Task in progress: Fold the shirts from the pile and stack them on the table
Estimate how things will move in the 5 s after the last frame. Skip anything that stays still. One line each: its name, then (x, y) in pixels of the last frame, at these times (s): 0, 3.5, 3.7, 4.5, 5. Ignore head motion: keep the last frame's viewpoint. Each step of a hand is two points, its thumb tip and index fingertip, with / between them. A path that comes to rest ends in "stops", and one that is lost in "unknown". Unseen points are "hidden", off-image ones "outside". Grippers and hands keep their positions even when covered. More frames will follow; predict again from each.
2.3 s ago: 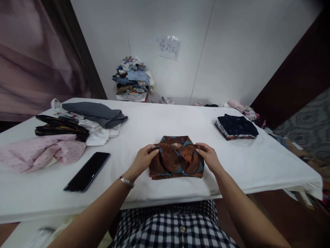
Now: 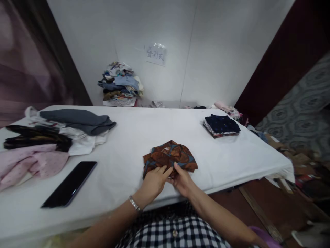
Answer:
brown patterned shirt: (170, 158) (222, 122) stops
right hand: (174, 164)/(171, 165) (175, 146)/(172, 144) (163, 157)/(159, 154) (161, 159)/(157, 157) (161, 159)/(157, 157)

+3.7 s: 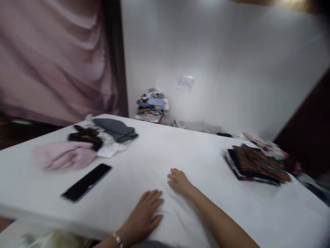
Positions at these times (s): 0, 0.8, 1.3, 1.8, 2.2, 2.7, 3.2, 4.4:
gray long-sleeved shirt: (117, 129) (117, 129) (117, 129) (117, 131) (121, 133) (179, 167) (177, 171) (170, 178)
left hand: (158, 217)/(165, 202) (100, 164)/(104, 158) (91, 142)/(91, 138) (111, 130)/(105, 118) (122, 124)/(128, 121) (170, 181)/(176, 166) (171, 164)/(174, 158) (149, 182)/(153, 176)
right hand: (170, 182)/(167, 178) (168, 184)/(165, 180) (168, 184)/(165, 179) (168, 184)/(165, 179) (167, 182)/(166, 178) (191, 169)/(186, 168) (188, 170)/(187, 165) (203, 171)/(204, 168)

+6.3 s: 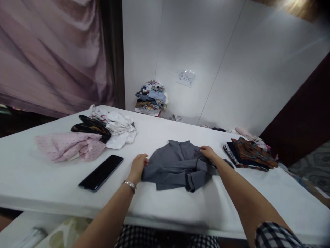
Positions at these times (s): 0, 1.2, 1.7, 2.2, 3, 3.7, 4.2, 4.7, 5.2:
gray long-sleeved shirt: (178, 166) (167, 104) (180, 155) (176, 157) (179, 156) (172, 153) (171, 153) (173, 156) (175, 162)
right hand: (201, 151)/(198, 149) (220, 93)/(215, 97) (217, 153)/(215, 154) (209, 195)/(203, 187) (259, 189)/(257, 187) (229, 151)/(230, 139) (206, 177)/(203, 173) (280, 174)/(279, 173) (231, 180)/(222, 168)

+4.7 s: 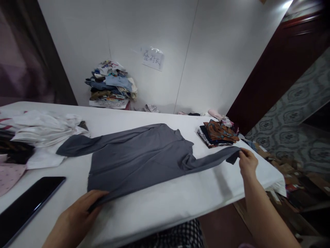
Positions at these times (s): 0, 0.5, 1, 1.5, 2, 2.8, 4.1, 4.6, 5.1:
gray long-sleeved shirt: (140, 158) (145, 163) (149, 164) (148, 161) (142, 156) (143, 155) (141, 156) (141, 156) (143, 153)
left hand: (98, 204)/(105, 195) (98, 219)/(108, 202) (101, 223)/(109, 219) (103, 215)/(107, 212) (108, 175)/(105, 179) (125, 189)/(120, 174) (141, 179)/(147, 182) (142, 185)/(136, 194) (110, 172)/(115, 173)
right hand: (241, 150)/(240, 148) (204, 165)/(196, 155) (208, 172)/(202, 170) (205, 167)/(200, 163) (180, 143)/(177, 141) (188, 149)/(187, 145) (180, 161)/(178, 158) (181, 144)/(182, 144) (188, 145)/(189, 146)

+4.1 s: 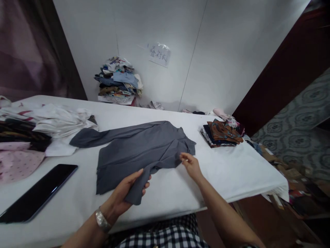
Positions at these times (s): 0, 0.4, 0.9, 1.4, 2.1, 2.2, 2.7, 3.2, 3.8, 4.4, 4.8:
gray long-sleeved shirt: (144, 152) (144, 151) (147, 148) (150, 150) stops
left hand: (143, 172)/(148, 175) (144, 177)/(138, 186) (116, 164)/(120, 165) (104, 167)/(97, 155) (107, 181)/(112, 165) (106, 183)/(111, 169) (115, 180)/(125, 169) (109, 169)/(114, 169) (111, 188)/(117, 186) (123, 178)/(124, 177) (123, 178)/(123, 171)
right hand: (181, 159)/(180, 155) (183, 142)/(184, 142) (190, 143)/(191, 144) (191, 147)/(193, 147) (191, 148)/(192, 142) (191, 149)/(192, 143) (178, 160)/(173, 154) (181, 152)/(178, 153) (187, 159)/(181, 159) (181, 143)/(180, 144) (181, 144)/(180, 143)

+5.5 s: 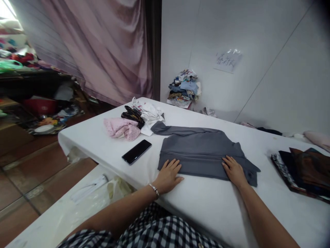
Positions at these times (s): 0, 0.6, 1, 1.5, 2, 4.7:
gray long-sleeved shirt: (201, 154) (198, 154) (194, 155) (196, 155) (197, 158) (199, 159)
left hand: (183, 178)/(183, 167) (163, 135)/(165, 131) (161, 127)/(160, 126) (184, 106)/(183, 105) (186, 131)/(186, 129) (168, 147)/(170, 149)
right hand: (224, 163)/(222, 158) (215, 164)/(216, 157) (215, 163)/(216, 156) (213, 155)/(216, 146) (213, 121)/(212, 116) outside

